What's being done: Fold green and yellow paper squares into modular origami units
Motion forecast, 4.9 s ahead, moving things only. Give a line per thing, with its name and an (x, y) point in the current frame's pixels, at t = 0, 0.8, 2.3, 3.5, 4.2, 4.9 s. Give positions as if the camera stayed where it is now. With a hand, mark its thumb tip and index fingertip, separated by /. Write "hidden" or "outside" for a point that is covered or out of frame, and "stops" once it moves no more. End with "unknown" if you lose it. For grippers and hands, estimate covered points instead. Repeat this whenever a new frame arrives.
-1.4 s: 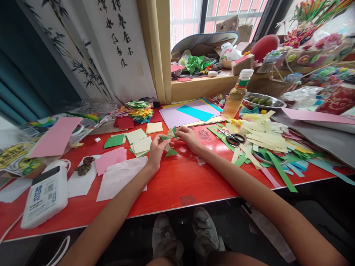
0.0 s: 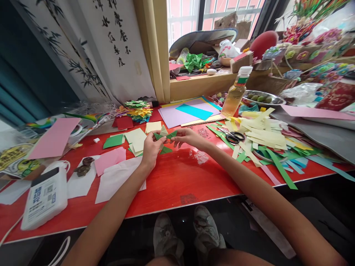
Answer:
green folded origami unit: (172, 135) (176, 129) (176, 133) (176, 135) (175, 138) (174, 140)
left hand: (166, 136)/(163, 133) (172, 140)/(174, 138) (174, 141)/(177, 137) (173, 142)/(176, 137) (171, 143)/(174, 138) (170, 144)/(173, 139)
right hand: (172, 138)/(171, 139) (177, 133)/(174, 133) (178, 135)/(175, 138) (178, 136)/(175, 138) (177, 138)/(173, 139) (175, 140)/(171, 141)

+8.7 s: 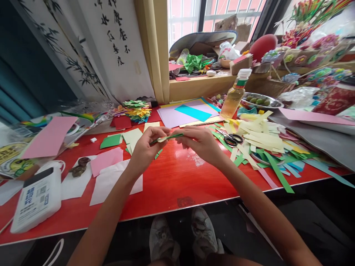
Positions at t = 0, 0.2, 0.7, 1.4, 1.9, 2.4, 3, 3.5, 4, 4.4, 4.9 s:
green and yellow origami chain: (163, 140) (171, 168) (169, 177) (172, 181) (175, 183) (177, 185) (178, 186) (181, 185) stops
green folded origami unit: (175, 136) (199, 166) (196, 175) (197, 184) (197, 188) (198, 188) (199, 188) (199, 183) (200, 180) (201, 181) (201, 189)
left hand: (168, 142)/(167, 139) (174, 166)/(174, 165) (174, 179)/(178, 173) (175, 183)/(178, 177) (174, 185)/(180, 179) (173, 187)/(183, 180) (173, 188)/(184, 181) (177, 187)/(187, 180) (180, 189)/(187, 183) stops
right hand: (180, 139)/(170, 138) (195, 167)/(185, 163) (195, 180)/(186, 174) (198, 184)/(185, 177) (205, 187)/(187, 183) (206, 187)/(190, 184) (204, 188)/(189, 183) (199, 186)/(191, 182) (192, 184)/(189, 185) (196, 184)/(195, 188) (202, 184)/(192, 184)

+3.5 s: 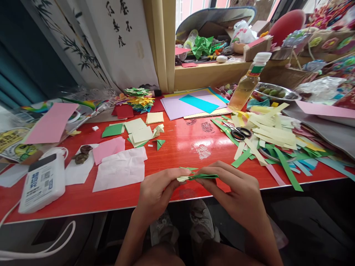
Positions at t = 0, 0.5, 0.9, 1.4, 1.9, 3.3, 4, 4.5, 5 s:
green and yellow origami chain: (184, 177) (186, 177) (187, 177) (186, 178) (183, 171) (163, 147) (146, 136) (148, 136) (155, 141)
green folded origami unit: (204, 177) (205, 173) (207, 174) (206, 183) (201, 170) (172, 136) (151, 117) (149, 119) (158, 125)
pale yellow folded origami unit: (159, 130) (159, 130) (159, 130) (159, 130) (159, 130) (159, 130) (159, 130) (156, 130) (164, 122)
left hand: (180, 179)/(192, 173) (184, 181)/(191, 176) (184, 181)/(191, 176) (183, 180)/(192, 175) (182, 174)/(185, 168) (169, 131)/(172, 136) (146, 117)/(150, 121) (147, 123)/(144, 118) (155, 130)/(155, 122)
right hand: (204, 179)/(196, 175) (196, 177)/(193, 177) (201, 178)/(200, 181) (207, 178)/(197, 177) (200, 174)/(201, 181) (173, 132)/(178, 144) (174, 128)/(172, 138) (155, 133)/(156, 127) (168, 124)/(168, 126)

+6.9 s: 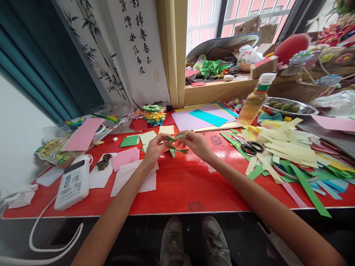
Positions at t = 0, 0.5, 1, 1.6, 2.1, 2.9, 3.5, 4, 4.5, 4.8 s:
pale yellow folded origami unit: (180, 137) (181, 139) (182, 140) (182, 143) (183, 136) (184, 137) (182, 141) (183, 147) stops
right hand: (179, 139)/(175, 137) (182, 140)/(175, 139) (182, 141)/(174, 139) (181, 142)/(175, 142) (182, 137)/(180, 141) (180, 138)/(183, 146) (182, 143)/(177, 142) (185, 144)/(177, 145) (183, 145)/(177, 144) (181, 145)/(177, 144)

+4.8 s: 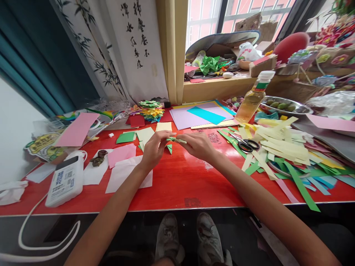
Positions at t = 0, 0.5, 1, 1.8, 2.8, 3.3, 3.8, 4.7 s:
right hand: (179, 141)/(176, 140) (178, 142)/(175, 140) (178, 139)/(176, 142) (180, 140)/(180, 145) (179, 138)/(179, 143) (184, 135)/(178, 135) (183, 137)/(178, 137) (181, 141)/(177, 134)

